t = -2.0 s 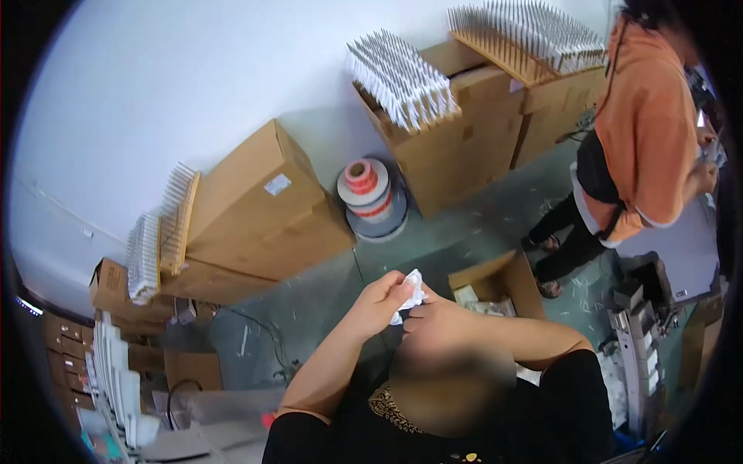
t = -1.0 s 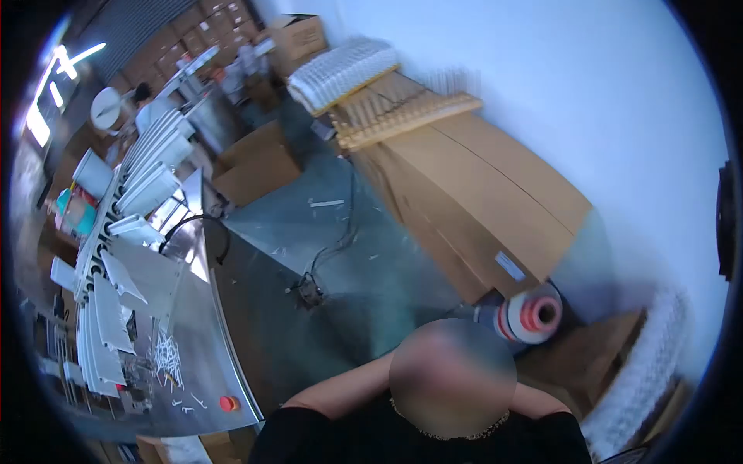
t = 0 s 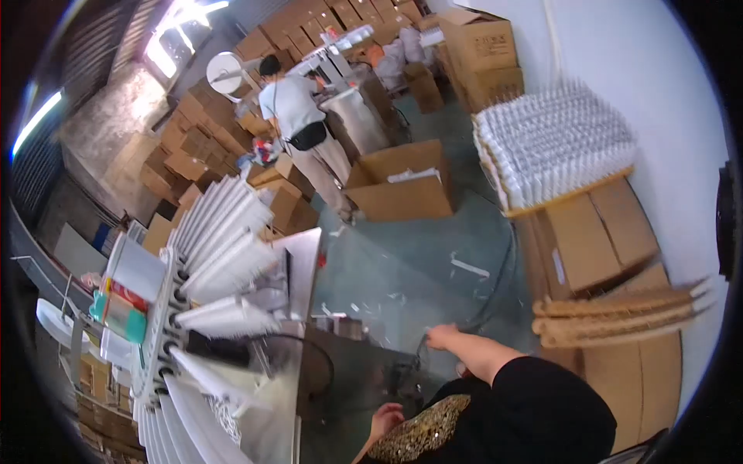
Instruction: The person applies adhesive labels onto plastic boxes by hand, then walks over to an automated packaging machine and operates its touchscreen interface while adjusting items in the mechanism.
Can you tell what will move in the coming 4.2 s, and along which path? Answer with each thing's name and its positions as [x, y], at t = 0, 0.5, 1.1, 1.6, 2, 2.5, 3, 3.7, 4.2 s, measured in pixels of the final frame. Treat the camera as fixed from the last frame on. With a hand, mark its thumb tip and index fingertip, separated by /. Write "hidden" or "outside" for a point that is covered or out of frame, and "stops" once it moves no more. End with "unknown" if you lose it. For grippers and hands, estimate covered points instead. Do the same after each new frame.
crumpled white tissue: hidden hidden [316, 124] [280, 183] [265, 212] [248, 246] hidden hidden hidden
left hand: [398, 414]/[400, 407] [366, 367]/[366, 365] [318, 131]/[313, 126] [233, 128]/[234, 121] [196, 154]/[198, 147] [245, 248]/[246, 251] [222, 310]/[224, 317] [219, 334]/[216, 346] [223, 329]/[220, 341]
right hand: [432, 344]/[432, 341] [400, 293]/[399, 292] [404, 201]/[407, 201] [371, 196]/[376, 196] [339, 203]/[343, 203] [285, 213]/[287, 212] [257, 247]/[260, 246] [240, 298]/[243, 299] [194, 365]/[196, 367]

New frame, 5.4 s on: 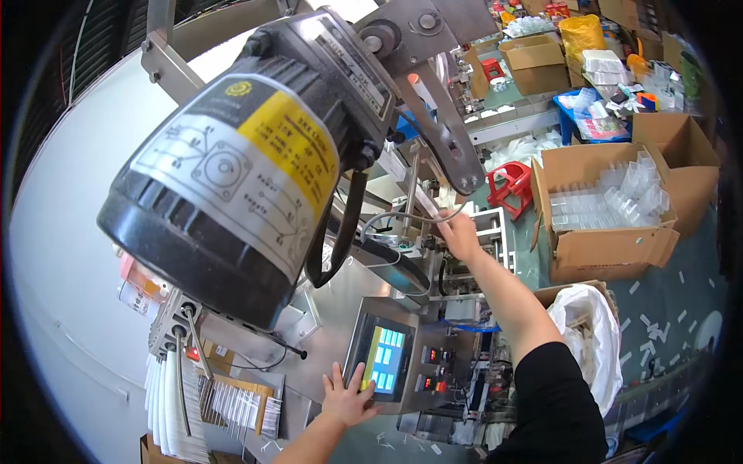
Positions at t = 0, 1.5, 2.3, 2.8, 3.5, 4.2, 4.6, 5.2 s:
left hand: [381, 408]/[375, 383] [378, 402]/[375, 381] [392, 382]/[385, 356] [384, 402]/[380, 377] [393, 379]/[382, 354] [392, 384]/[386, 358] stops
right hand: [440, 222]/[442, 214] [476, 448]/[476, 445] outside outside [492, 430]/[491, 429] [481, 336]/[482, 331] [507, 318]/[511, 314] [484, 394]/[484, 395]

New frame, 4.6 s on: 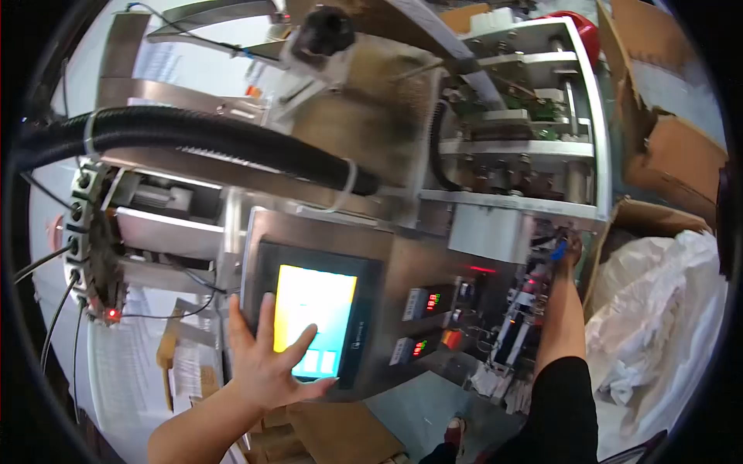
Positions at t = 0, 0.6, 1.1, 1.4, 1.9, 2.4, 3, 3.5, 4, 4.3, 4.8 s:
strip of white paper packets: hidden [532, 353] hidden outside hidden hidden hidden hidden hidden hidden hidden
left hand: [331, 379]/[317, 329] [324, 385]/[305, 333] outside outside unknown
right hand: [567, 227]/[573, 221] [508, 378]/[508, 376] outside unknown

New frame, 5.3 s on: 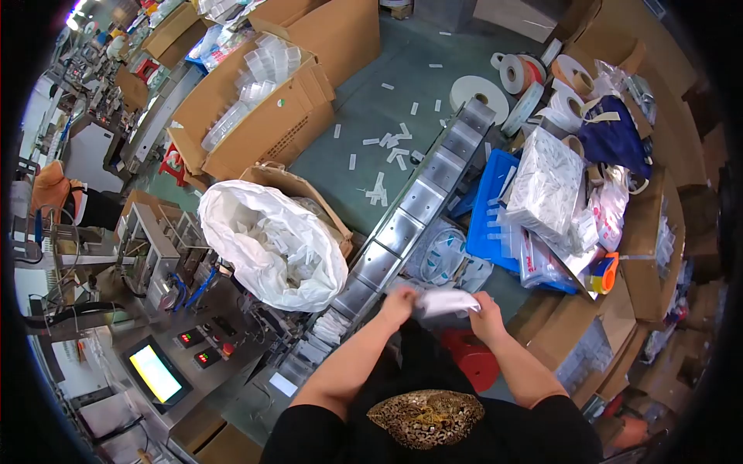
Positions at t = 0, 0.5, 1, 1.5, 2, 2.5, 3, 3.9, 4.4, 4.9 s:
strip of white paper packets: [446, 303] [453, 252] hidden hidden hidden hidden hidden hidden hidden hidden
left hand: [425, 297]/[427, 298] [436, 291]/[431, 296] [290, 288]/[280, 279] [230, 342]/[222, 334] [247, 303]/[238, 297] [244, 270]/[234, 277] [240, 269]/[234, 273] [233, 268]/[232, 271] [237, 271]/[236, 274] [243, 273]/[242, 275]
right hand: [466, 310]/[466, 303] [439, 287]/[444, 286] [304, 257]/[308, 240] [427, 336]/[429, 330] [402, 344]/[408, 333] [382, 344]/[386, 331] stops

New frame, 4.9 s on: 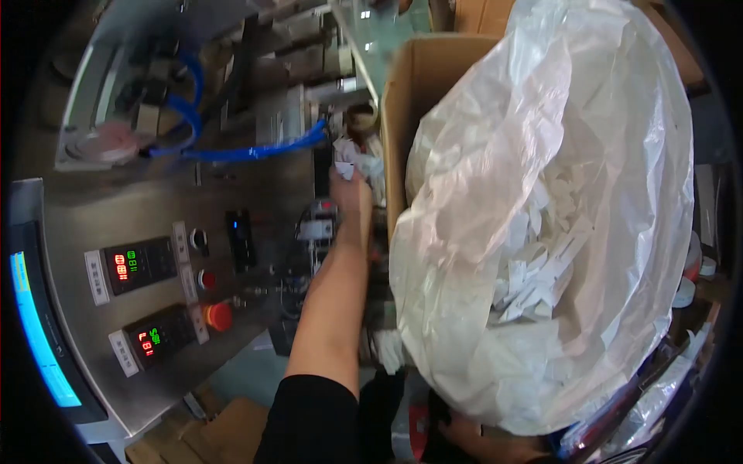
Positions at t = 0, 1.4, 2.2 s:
crumpled white wrapper scrap: [346, 158] [574, 373] hidden
left hand: [353, 169]/[344, 167] outside/[407, 461] outside
right hand: [440, 421]/[452, 405] [595, 378]/[612, 357] unknown

